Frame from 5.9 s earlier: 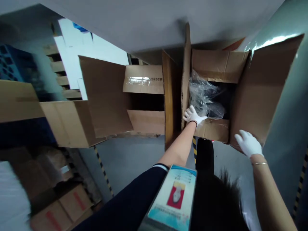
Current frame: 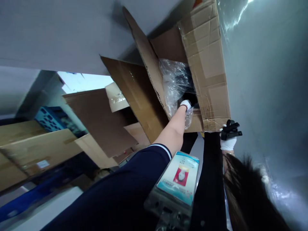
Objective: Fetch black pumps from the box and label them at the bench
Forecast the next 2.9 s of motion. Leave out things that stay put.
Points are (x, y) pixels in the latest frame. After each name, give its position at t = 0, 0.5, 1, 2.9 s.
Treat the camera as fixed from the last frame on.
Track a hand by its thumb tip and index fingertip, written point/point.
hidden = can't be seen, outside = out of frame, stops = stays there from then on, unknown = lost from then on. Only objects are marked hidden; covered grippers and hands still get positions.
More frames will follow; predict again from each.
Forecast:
black ring-shaped pump bracket: hidden (250, 206) hidden outside

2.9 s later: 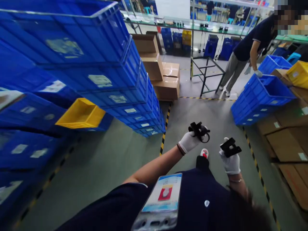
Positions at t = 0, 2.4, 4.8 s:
bunch of black pump brackets: (231, 148) hidden (166, 19)
black ring-shaped pump bracket: (200, 132) (172, 28) (164, 16)
left hand: (200, 133)/(203, 128) (171, 18)/(171, 19) (164, 9)/(163, 11)

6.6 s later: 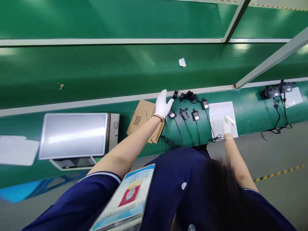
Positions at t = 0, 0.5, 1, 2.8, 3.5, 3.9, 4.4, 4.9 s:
small black pump with cord: (162, 105) (162, 105) (162, 105) (157, 132) (188, 157) (185, 159) (168, 165) (129, 187)
strip of silver labels: (231, 120) (232, 119) (231, 119) hidden (199, 136) (195, 137) (215, 120) (220, 105)
left hand: (172, 100)/(166, 90) (177, 132)/(168, 129) (174, 127)/(167, 124) (163, 135)/(156, 126) (195, 184)/(192, 157) (193, 186)/(185, 158) (174, 198)/(166, 166) outside/(92, 185)

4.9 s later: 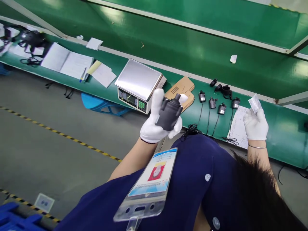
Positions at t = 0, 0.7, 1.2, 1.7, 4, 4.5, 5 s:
small black pump with cord: (169, 113) (128, 153) (140, 107) (191, 105) (213, 107) stops
strip of silver labels: (255, 104) (216, 92) (227, 94) (243, 112) (225, 121) stops
left hand: (156, 117)/(165, 88) (119, 155)/(131, 138) (109, 117)/(139, 92) (181, 99)/(197, 98) (214, 121)/(211, 93) (213, 120)/(211, 93) (213, 118)/(210, 91)
right hand: (261, 111)/(257, 107) (225, 94)/(220, 94) (235, 95)/(228, 98) (251, 115)/(247, 119) (223, 122)/(225, 120) unknown

